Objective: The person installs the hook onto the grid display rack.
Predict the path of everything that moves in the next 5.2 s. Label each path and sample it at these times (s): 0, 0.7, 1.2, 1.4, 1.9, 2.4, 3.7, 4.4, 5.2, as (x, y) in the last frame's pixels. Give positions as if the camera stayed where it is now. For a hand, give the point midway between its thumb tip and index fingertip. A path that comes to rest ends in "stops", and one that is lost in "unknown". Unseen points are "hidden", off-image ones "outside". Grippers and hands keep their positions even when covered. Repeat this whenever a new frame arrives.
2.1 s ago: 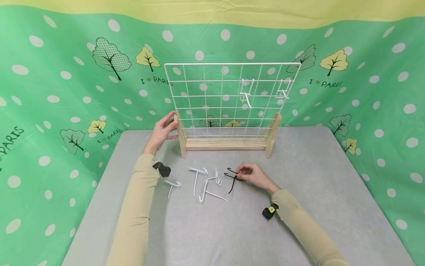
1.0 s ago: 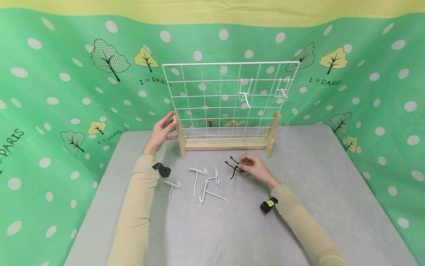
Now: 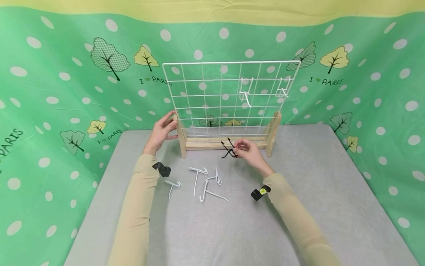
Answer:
black metal hook: (230, 151) (226, 142) (225, 136) (224, 134) (222, 128) (220, 122) (213, 107) (212, 93) (213, 89)
right hand: (232, 150) (230, 140) (228, 134) (228, 132) (226, 126) (222, 119) (216, 104) (214, 92) (214, 88)

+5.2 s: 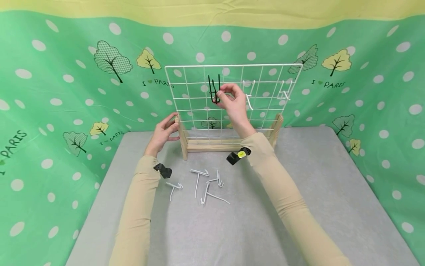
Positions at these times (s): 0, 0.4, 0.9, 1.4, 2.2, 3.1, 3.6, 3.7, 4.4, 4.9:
right hand: (216, 90) (216, 93) (215, 100) (217, 113) (214, 130) (214, 154) (212, 170) (212, 172) (218, 178) (214, 175)

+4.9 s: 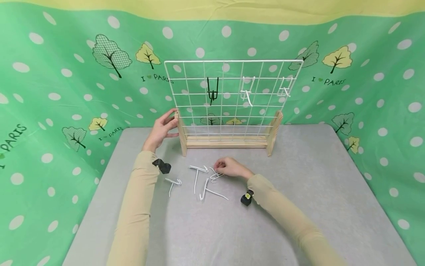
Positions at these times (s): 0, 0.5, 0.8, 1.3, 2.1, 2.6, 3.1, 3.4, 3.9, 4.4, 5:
short white metal hook: (216, 175) (218, 175) (220, 176) (221, 179) (221, 165) (218, 156) (215, 146) (214, 143) (208, 137) (201, 133) (196, 125)
right hand: (213, 172) (215, 170) (216, 171) (217, 173) (221, 162) (218, 154) (216, 147) (215, 144) (210, 138) (205, 133) (199, 124)

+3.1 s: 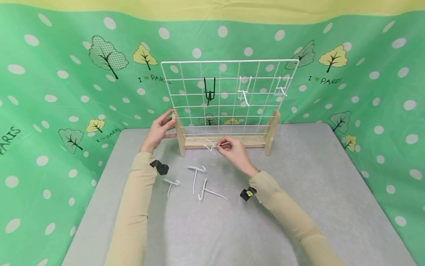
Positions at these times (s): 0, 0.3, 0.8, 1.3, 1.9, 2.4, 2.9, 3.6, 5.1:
short white metal hook: (212, 146) (211, 143) (206, 137) (199, 133) (193, 125) (187, 120) (181, 115) (181, 101) (173, 81)
right hand: (214, 147) (212, 144) (207, 138) (202, 133) (197, 124) (189, 119) (182, 113) (181, 102) (171, 83)

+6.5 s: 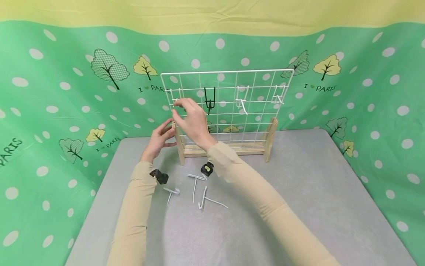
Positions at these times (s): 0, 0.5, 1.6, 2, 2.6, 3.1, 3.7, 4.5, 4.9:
right hand: (170, 106) (176, 119) (188, 148) (192, 156) (193, 166) (195, 174) (198, 188) (201, 195) (201, 194)

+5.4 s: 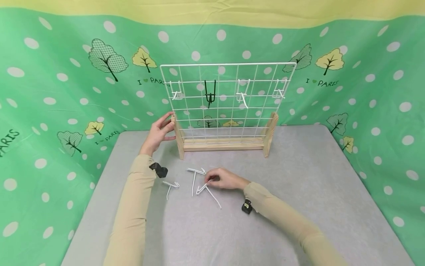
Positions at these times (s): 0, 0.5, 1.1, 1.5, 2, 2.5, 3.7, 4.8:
long white metal hook: (207, 188) (212, 181) (219, 173) (224, 161) (228, 156) (234, 150) (248, 137) (254, 129)
right hand: (204, 186) (209, 179) (217, 169) (225, 158) (228, 154) (236, 148) (250, 134) (255, 127)

